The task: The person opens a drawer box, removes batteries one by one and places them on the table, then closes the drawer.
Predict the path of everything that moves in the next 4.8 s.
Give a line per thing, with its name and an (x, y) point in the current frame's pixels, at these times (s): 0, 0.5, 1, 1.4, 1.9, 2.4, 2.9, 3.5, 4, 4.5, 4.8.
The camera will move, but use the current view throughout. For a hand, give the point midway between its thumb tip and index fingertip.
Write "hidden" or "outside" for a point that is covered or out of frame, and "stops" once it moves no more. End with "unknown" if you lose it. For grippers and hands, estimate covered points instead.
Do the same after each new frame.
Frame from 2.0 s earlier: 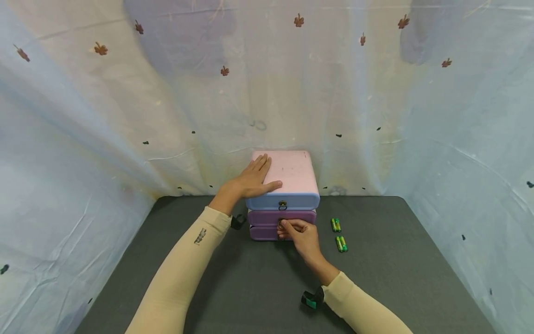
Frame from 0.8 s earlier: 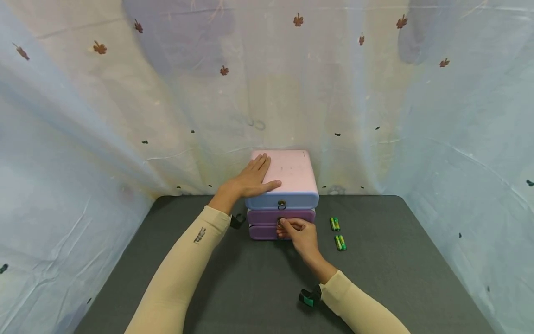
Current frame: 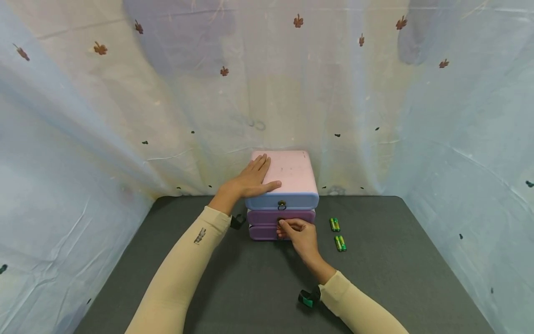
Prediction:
right hand: (276, 223) (277, 222) (277, 225) (280, 231) (282, 239) (280, 240) stops

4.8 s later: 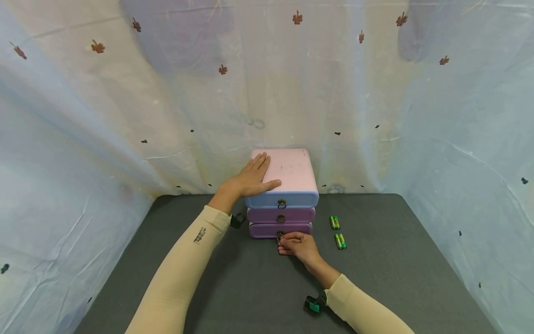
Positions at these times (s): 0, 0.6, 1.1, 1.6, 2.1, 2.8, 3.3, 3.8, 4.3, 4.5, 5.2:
purple plastic drawer with ring pull: (279, 230) (279, 230) (280, 232) (280, 235) (280, 239) (280, 244) (280, 248) (280, 251) (280, 255) stops
right hand: (277, 241) (278, 242) (279, 244) (279, 250) (279, 256) (278, 267) (277, 274) (278, 282) (278, 289) (278, 291) (280, 296)

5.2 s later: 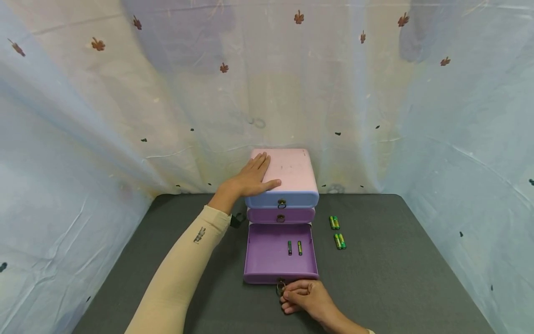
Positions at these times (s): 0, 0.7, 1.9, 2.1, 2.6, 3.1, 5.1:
right hand: (280, 296) (281, 298) (290, 258) (289, 252) stops

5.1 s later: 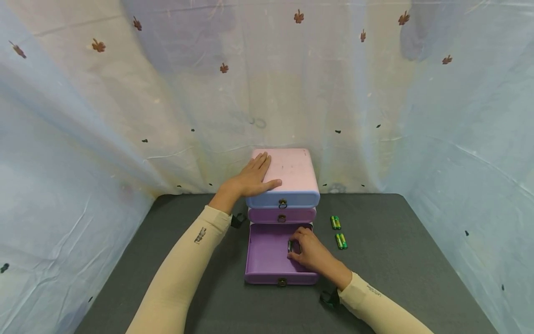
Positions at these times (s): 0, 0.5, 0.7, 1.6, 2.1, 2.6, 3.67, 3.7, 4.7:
small green and black battery: (290, 246) (288, 244) (289, 244) (302, 243) (316, 244) (330, 250) (348, 259) stops
right hand: (286, 251) (284, 248) (284, 246) (298, 246) (314, 247) (327, 252) (344, 261) stops

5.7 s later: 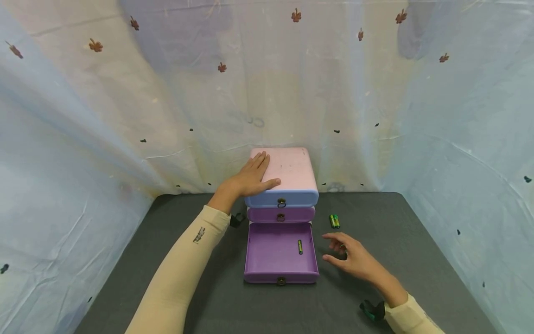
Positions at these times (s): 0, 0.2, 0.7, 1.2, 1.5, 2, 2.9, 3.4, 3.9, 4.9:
right hand: (320, 249) (314, 249) (304, 249) (299, 248) (298, 248) (296, 249) (297, 250) (297, 250) (297, 250) (301, 248)

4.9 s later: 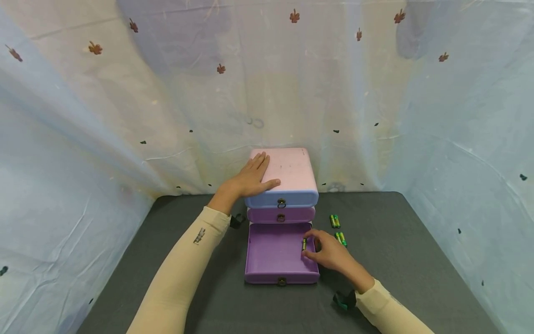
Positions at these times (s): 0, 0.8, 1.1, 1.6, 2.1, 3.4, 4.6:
small green and yellow battery: (305, 244) (312, 242) (319, 243) (331, 245) (340, 250) (344, 258) (344, 256)
right hand: (301, 248) (309, 246) (315, 246) (328, 248) (336, 253) (341, 260) (338, 256)

